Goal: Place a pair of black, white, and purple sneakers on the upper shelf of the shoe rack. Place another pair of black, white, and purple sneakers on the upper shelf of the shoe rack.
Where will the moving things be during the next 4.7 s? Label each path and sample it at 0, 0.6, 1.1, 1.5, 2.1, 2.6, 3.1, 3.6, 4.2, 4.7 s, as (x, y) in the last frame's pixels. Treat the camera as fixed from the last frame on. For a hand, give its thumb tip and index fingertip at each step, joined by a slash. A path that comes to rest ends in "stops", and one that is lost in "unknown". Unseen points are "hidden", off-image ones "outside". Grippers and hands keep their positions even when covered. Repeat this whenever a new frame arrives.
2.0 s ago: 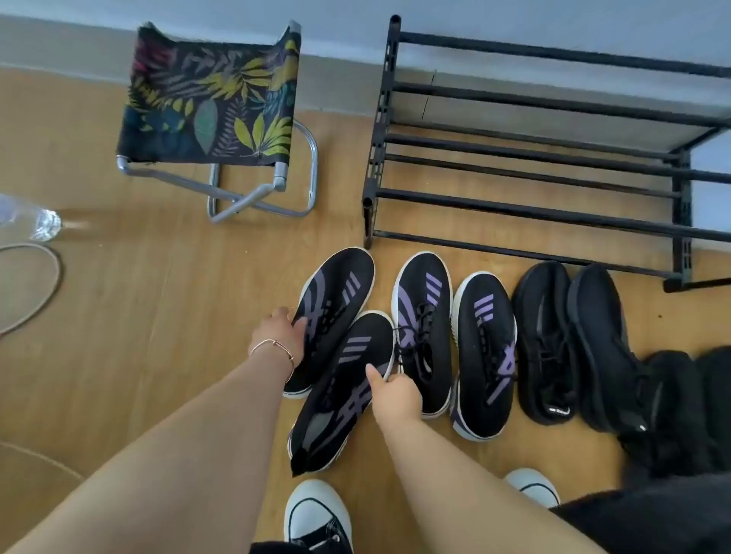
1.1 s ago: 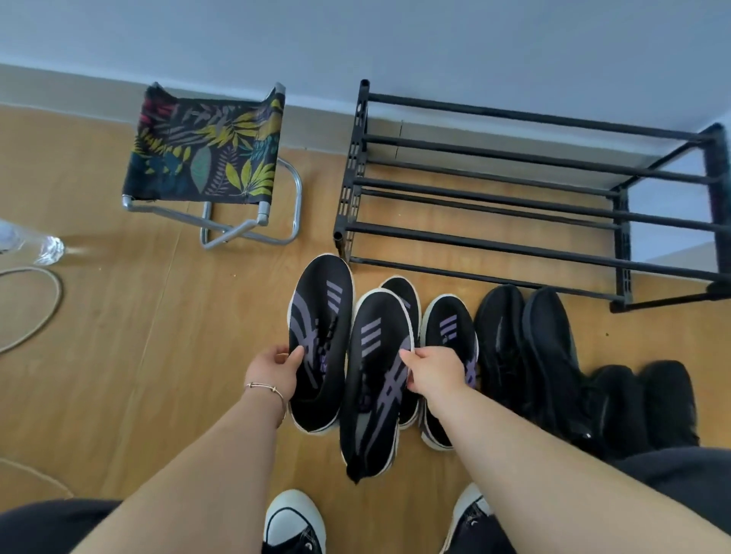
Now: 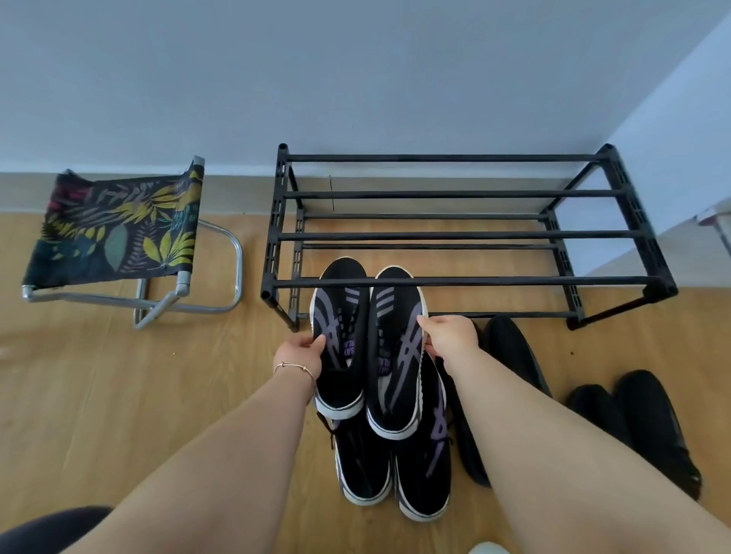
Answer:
black, white and purple sneaker: (340, 337) (339, 338) (341, 337) (340, 291) (345, 264) stops
black, white and purple sneaker: (395, 351) (396, 352) (396, 351) (392, 301) (399, 267) stops
black, white and purple laced sneaker: (363, 457) (363, 457) (363, 457) (363, 457) (363, 457) (363, 457) (363, 457) (363, 457) (358, 422) (365, 442)
black, white and purple laced sneaker: (425, 451) (425, 451) (425, 451) (425, 451) (425, 451) (425, 451) (425, 451) (425, 451) (417, 432) (439, 453)
left hand: (321, 334)/(317, 336) (314, 347)/(316, 351) (339, 389)/(317, 364) (339, 335)/(323, 317) (344, 307)/(327, 292) (348, 303)/(330, 295) (370, 365)/(351, 320) (361, 422)/(320, 395) (358, 425)/(326, 412) (355, 436)/(334, 422)
right hand: (417, 318)/(418, 329) (414, 380)/(428, 356) (406, 392)/(416, 365) (407, 331)/(413, 310) (413, 297)/(418, 277) (408, 296)/(416, 275) (412, 377)/(410, 335) (435, 425)/(448, 406) (431, 421)/(441, 398) (455, 427)/(451, 404)

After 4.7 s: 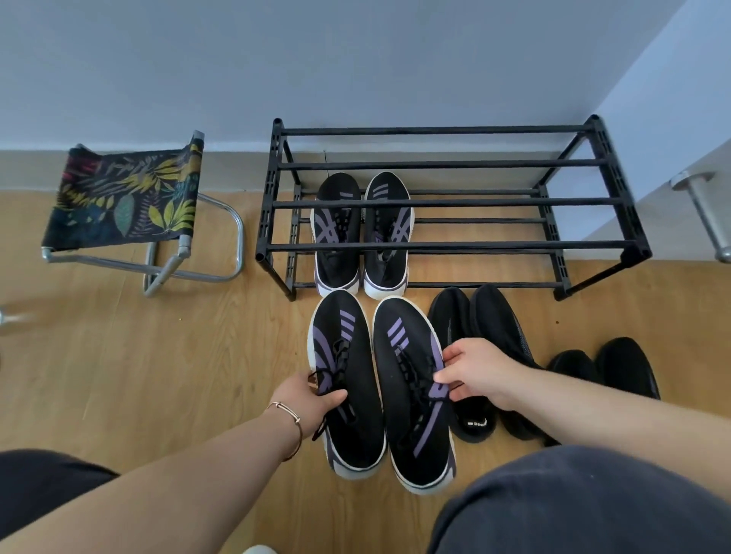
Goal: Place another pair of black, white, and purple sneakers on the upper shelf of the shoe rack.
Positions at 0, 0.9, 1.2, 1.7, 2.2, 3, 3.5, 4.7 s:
black, white and purple laced sneaker: (346, 383) (321, 278) (332, 197) (329, 204) (329, 200) (314, 169) (315, 170) (308, 170)
black, white and purple laced sneaker: (413, 394) (409, 289) (408, 221) (401, 222) (400, 208) (381, 178) stops
left hand: (344, 389)/(326, 379) (315, 295)/(304, 292) (327, 208)/(320, 206) (322, 201)/(304, 200) (343, 274)/(296, 211) (325, 238)/(285, 173) (325, 239)/(283, 176) (461, 370)/(425, 353)
right hand: (436, 381)/(435, 363) (448, 275)/(440, 260) (439, 206)/(436, 198) (426, 205)/(443, 193) (403, 289)/(413, 214) (370, 249)/(386, 183) (372, 251)/(390, 191) (526, 368)/(550, 355)

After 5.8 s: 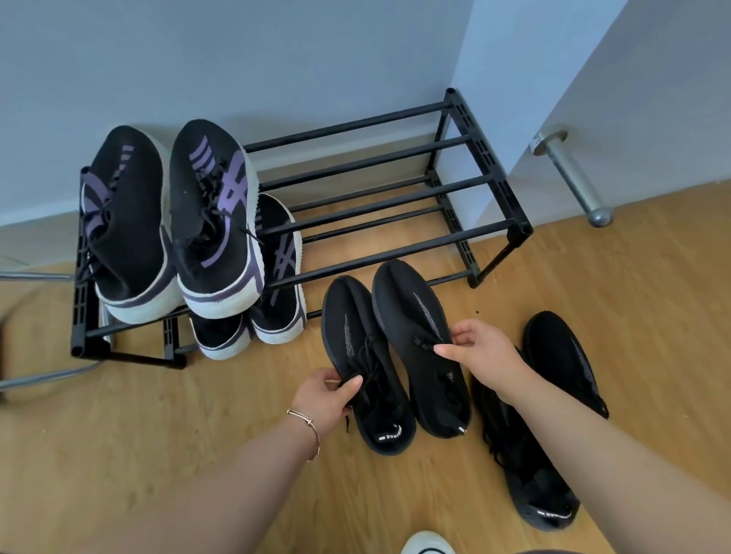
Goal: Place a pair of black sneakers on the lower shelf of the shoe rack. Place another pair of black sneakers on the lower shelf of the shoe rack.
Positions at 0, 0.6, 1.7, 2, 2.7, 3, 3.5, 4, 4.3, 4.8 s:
black sneaker: (365, 363) (366, 303) (365, 303) (368, 288) (356, 242) stops
black sneaker: (420, 346) (433, 293) (434, 293) (423, 278) (407, 228) stops
black sneaker: (523, 455) (523, 455) (523, 455) (523, 455) (523, 455) (523, 455) (523, 455) (523, 455) (523, 455) (530, 433)
black sneaker: (563, 363) (563, 363) (563, 363) (563, 363) (563, 363) (563, 363) (563, 363) (563, 363) (563, 363) (662, 430)
left hand: (359, 379)/(345, 378) (361, 313)/(355, 323) (399, 374)/(356, 349) (397, 354)/(365, 328) (378, 298)/(353, 284) (377, 300)/(351, 284) (384, 303)/(355, 261) (466, 371)/(445, 313) (521, 420)/(481, 368) (523, 426)/(474, 404)
right hand: (436, 348)/(445, 333) (446, 294)/(459, 285) (429, 370)/(460, 306) (428, 348)/(451, 295) (411, 284)/(426, 255) (411, 287)/(430, 255) (434, 306)/(447, 257) (542, 405)/(576, 360) (597, 437)/(636, 411) (579, 414)/(607, 418)

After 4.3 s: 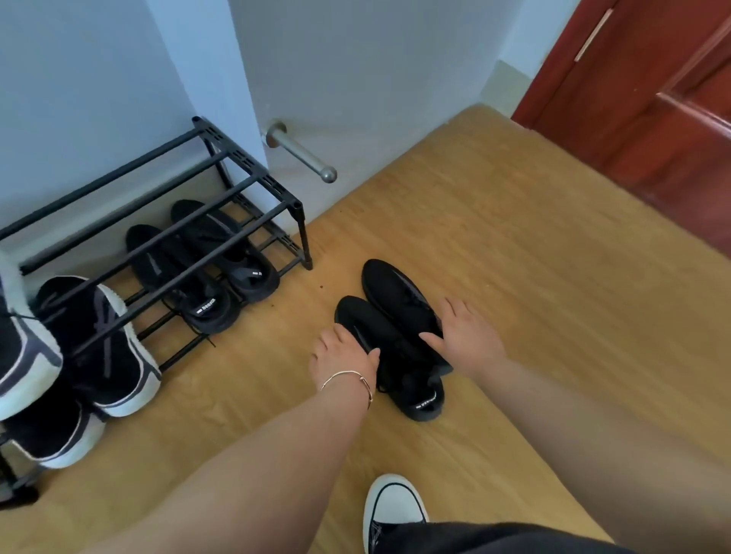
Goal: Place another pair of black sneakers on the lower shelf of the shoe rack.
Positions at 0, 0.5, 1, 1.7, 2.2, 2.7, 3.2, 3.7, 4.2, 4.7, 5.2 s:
black sneaker: (389, 358) (389, 356) (385, 355) (350, 348) (317, 346) (228, 317) (161, 254) (149, 247) (150, 248) (136, 231) (109, 211)
black sneaker: (404, 311) (405, 314) (411, 322) (397, 327) (378, 321) (316, 274) (233, 214) (236, 217) (228, 213) (216, 196) (203, 186)
left hand: (374, 349)/(332, 327) (385, 354)/(350, 360) (377, 351)/(349, 351) (334, 342)/(319, 330) (297, 342)/(281, 322) (205, 317)/(185, 298) (131, 252)/(129, 254) (102, 241)/(129, 265) (239, 306)/(156, 284) (209, 283)/(162, 270) (180, 263)/(141, 258)
right hand: (421, 329)/(440, 298) (416, 322)/(440, 315) (428, 329)/(437, 329) (411, 342)/(417, 336) (394, 349)/(398, 337) (324, 304)/(332, 290) (232, 209)/(245, 216) (234, 182)/(253, 214) (262, 263)/(246, 213) (245, 243)/(238, 200) (226, 227)/(221, 187)

